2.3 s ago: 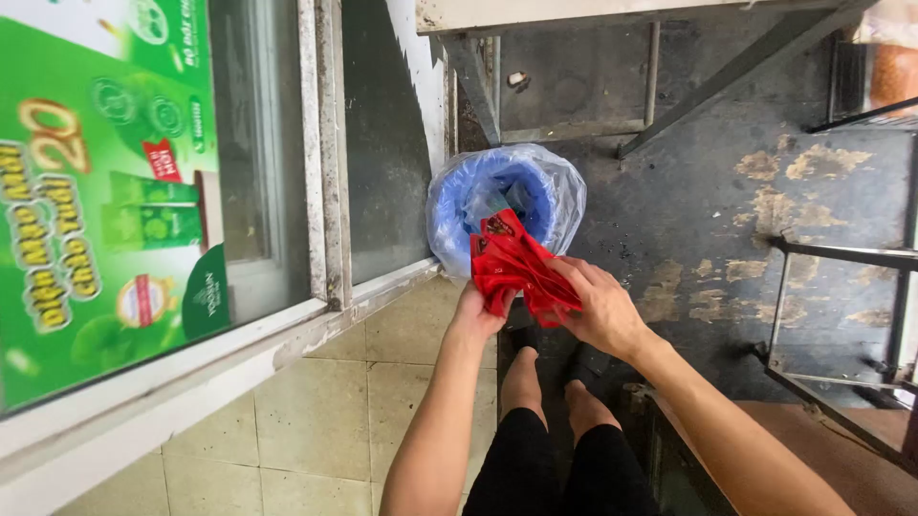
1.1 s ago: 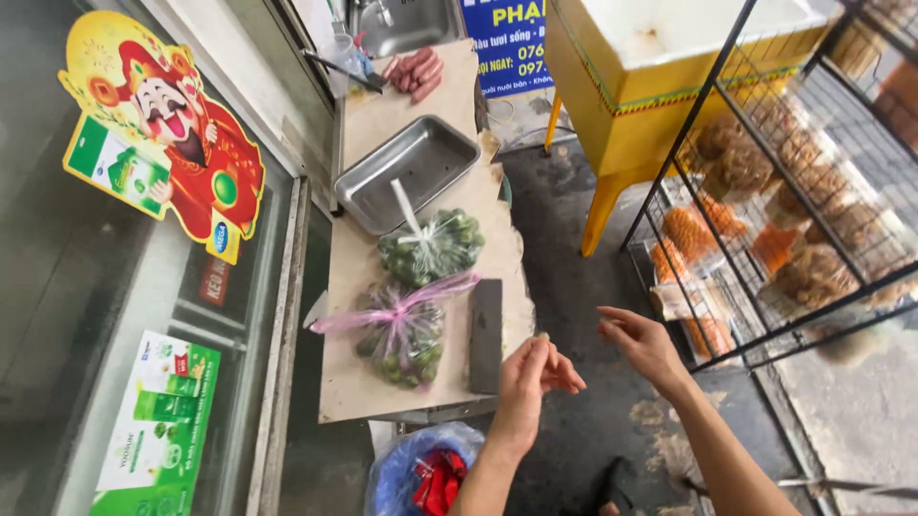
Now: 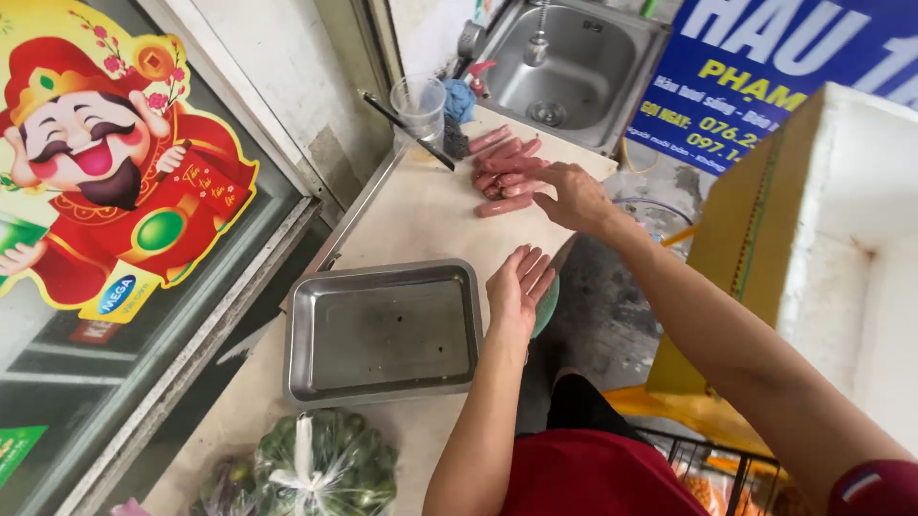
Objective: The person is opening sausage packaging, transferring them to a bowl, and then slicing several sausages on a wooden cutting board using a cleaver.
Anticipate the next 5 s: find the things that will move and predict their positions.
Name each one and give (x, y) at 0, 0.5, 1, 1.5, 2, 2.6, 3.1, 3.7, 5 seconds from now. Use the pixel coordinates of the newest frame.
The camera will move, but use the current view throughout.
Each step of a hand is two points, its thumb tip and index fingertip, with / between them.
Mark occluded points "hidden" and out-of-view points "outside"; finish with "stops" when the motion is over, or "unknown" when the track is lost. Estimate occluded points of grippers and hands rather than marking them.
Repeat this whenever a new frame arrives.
bunch of dark pink sausages: (506, 171) (487, 149) (463, 112) (438, 95) (389, 23) (368, 214) outside outside outside
left hand: (518, 251)/(528, 247) (474, 186)/(491, 206) (463, 163)/(460, 181) (421, 105)/(437, 130) (387, 39)/(379, 71) (372, 236)/(377, 253) outside outside outside
right hand: (536, 198)/(526, 173) (481, 109)/(462, 97) (456, 83)/(423, 80) (436, 96)/(425, 107) (401, 53)/(372, 38) (392, 243)/(384, 230) outside outside outside

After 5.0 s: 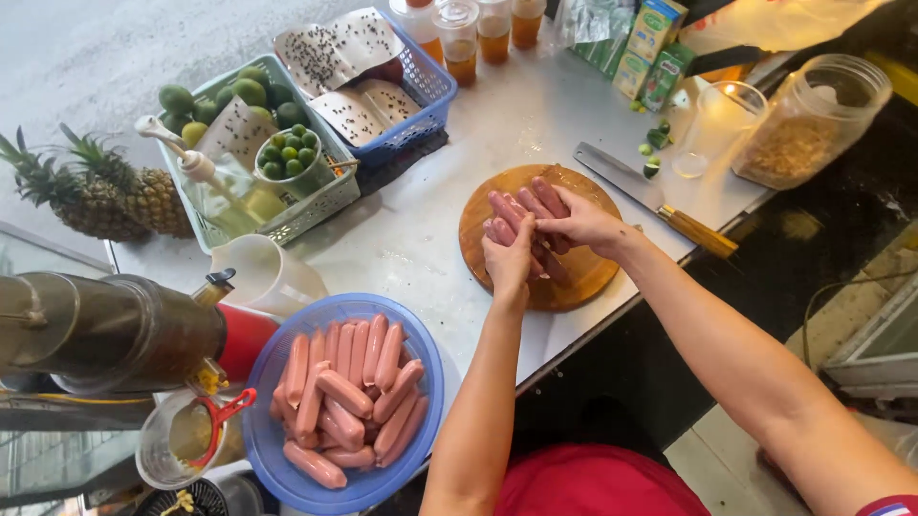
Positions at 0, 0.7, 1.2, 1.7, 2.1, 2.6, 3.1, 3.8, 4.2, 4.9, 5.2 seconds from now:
bunch of dark pink sausages: (526, 222) (566, 138) (514, 122) stops
cleaver with wooden handle: (643, 191) (643, 191) (643, 191) (678, 50) (681, 3) (630, 44) (609, 30) (622, 17) (616, 29) (590, 28) (590, 41)
dark pink sausage: hidden (609, 115) (646, 65) (596, 93) (608, 92) (605, 87) (597, 68) (588, 80) (583, 80) (581, 68) (570, 66)
left hand: (530, 215)/(501, 224) (517, 163)/(503, 161) (495, 216)/(483, 204) (617, 101)/(601, 98) (631, 90)/(617, 76) (622, 80)/(611, 65) (625, 83)/(615, 69) (627, 78)/(617, 77) (602, 81)/(589, 87) (609, 82)/(598, 68) (600, 83)/(589, 70)
right hand: (538, 224)/(535, 193) (619, 116)/(609, 100) (699, 66)/(695, 48) (712, 111)/(700, 77) (697, 64)/(690, 52) (672, 92)/(658, 71) (653, 80)/(634, 55) (663, 72)/(645, 52) (659, 75)/(642, 56) (635, 74)/(615, 53) (638, 79)/(614, 58)

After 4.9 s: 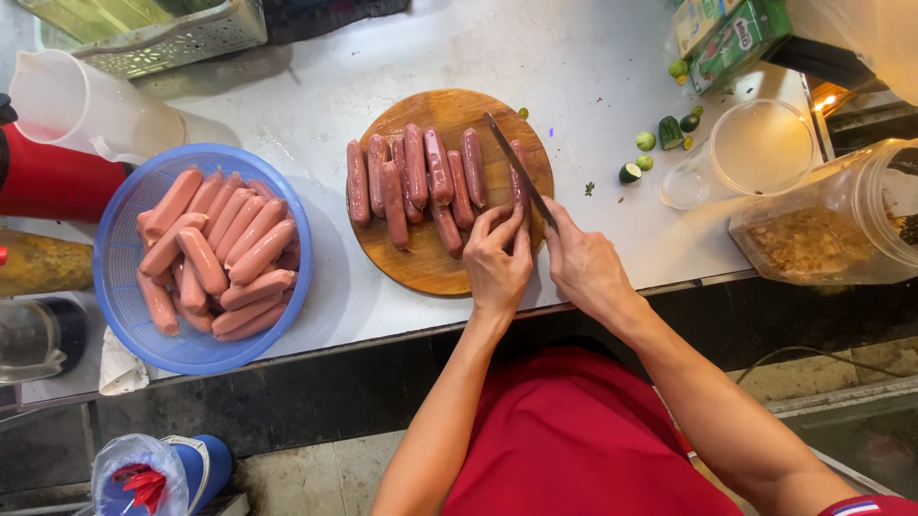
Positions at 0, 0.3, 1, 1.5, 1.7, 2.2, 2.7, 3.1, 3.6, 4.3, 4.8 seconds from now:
cleaver with wooden handle: (522, 172) (513, 186) (552, 226) (190, 421) outside outside outside outside outside outside outside
dark pink sausage: (518, 175) (508, 166) (329, 277) hidden hidden hidden hidden hidden hidden hidden hidden
left hand: (522, 224)/(520, 202) (512, 220)/(510, 198) (330, 321)/(308, 309) outside outside outside outside outside outside outside outside
right hand: (550, 232)/(546, 195) (547, 241)/(540, 202) (551, 275)/(561, 271) (245, 452)/(261, 439) outside outside outside outside outside outside outside

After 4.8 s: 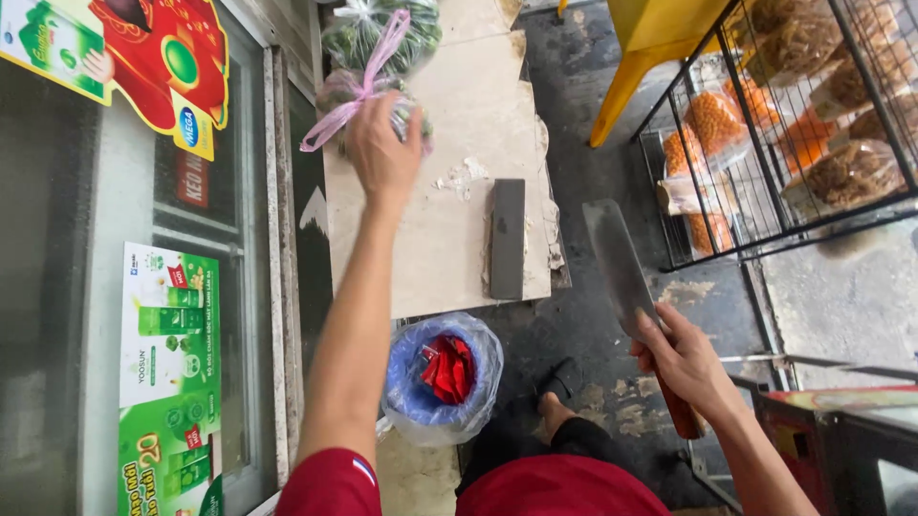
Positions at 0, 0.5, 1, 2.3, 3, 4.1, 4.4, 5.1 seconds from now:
cleaver with wooden handle: (627, 282) (538, 276) (547, 257) (539, 275) (559, 360) (547, 286) (554, 128) outside
left hand: (417, 108)/(396, 96) (571, 334)/(571, 292) (543, 297)/(538, 259) (550, 296)/(546, 237) (569, 394)/(566, 332) (556, 288)/(545, 232) unknown
right hand: (642, 318)/(635, 315) (564, 315)/(568, 316) (601, 296)/(567, 263) (555, 307)/(568, 322) (607, 405)/(604, 390) (555, 304)/(565, 312) (550, 134)/(568, 146) outside

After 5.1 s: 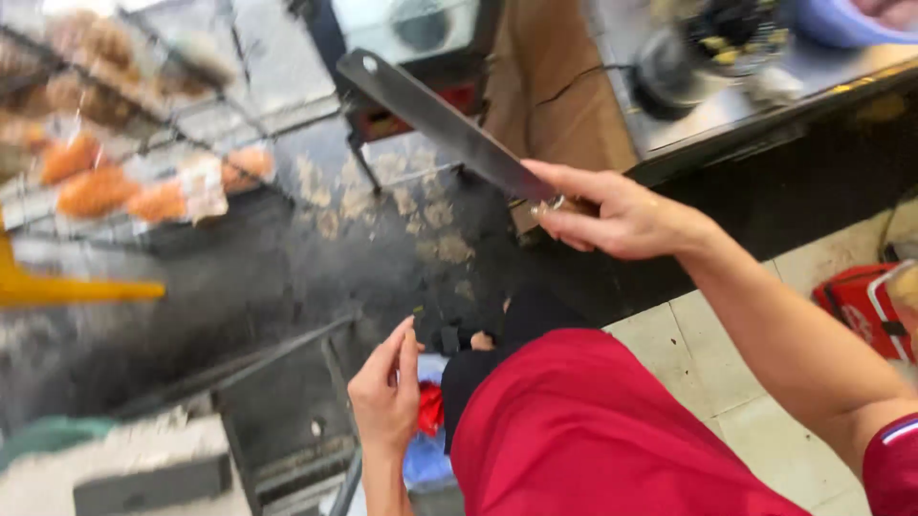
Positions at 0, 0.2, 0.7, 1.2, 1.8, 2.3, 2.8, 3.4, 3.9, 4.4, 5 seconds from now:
cleaver with wooden handle: (459, 136) (729, 88) outside outside outside outside outside outside outside outside outside
dark pink sausage: hidden hidden hidden (867, 3) outside outside outside outside outside outside outside
left hand: (409, 338)/(406, 317) (557, 276)/(559, 257) outside (873, 20)/(845, 20) outside outside outside outside outside outside outside
right hand: (546, 221)/(516, 159) (755, 212)/(747, 144) outside outside outside outside outside outside outside outside outside

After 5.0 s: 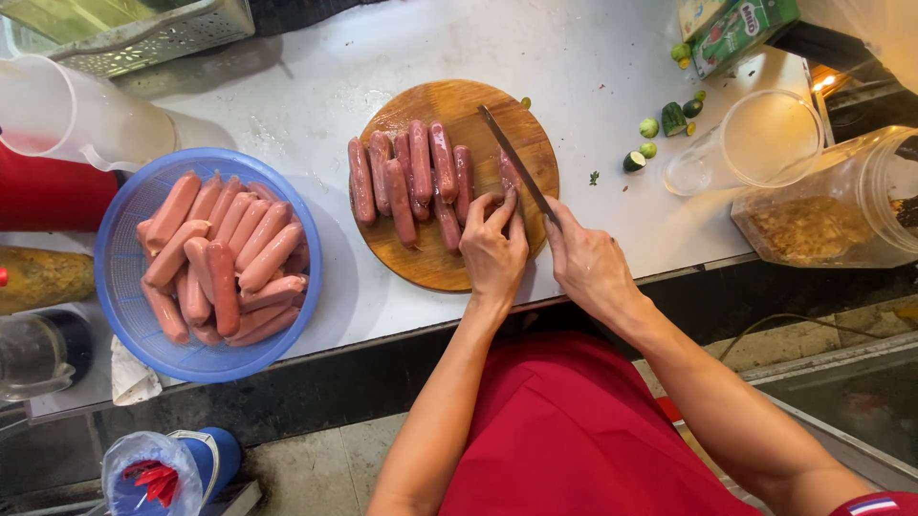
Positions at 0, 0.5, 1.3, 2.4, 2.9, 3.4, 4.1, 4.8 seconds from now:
cleaver with wooden handle: (519, 165) (510, 178) (608, 195) (542, 203) (522, 186) (523, 204) (542, 199) (523, 179)
dark pink sausage: (508, 175) (504, 161) (286, 205) (207, 228) stops
dark pink sausage: (442, 161) (442, 161) (442, 161) (505, 208) (512, 205) (507, 190) (515, 201) (509, 194)
left hand: (516, 209)/(513, 190) (511, 212)/(510, 191) (357, 200)/(329, 178) (518, 221)/(510, 199) (522, 236)/(518, 215) (519, 240)/(517, 218) (527, 220)/(512, 214) (516, 228)/(516, 207)
right hand: (548, 223)/(544, 194) (547, 235)/(540, 202) (610, 247)/(613, 233) (564, 258)/(563, 234) (551, 248)/(549, 217) (552, 258)/(547, 226) (564, 256)/(564, 228) (548, 237)/(545, 205)

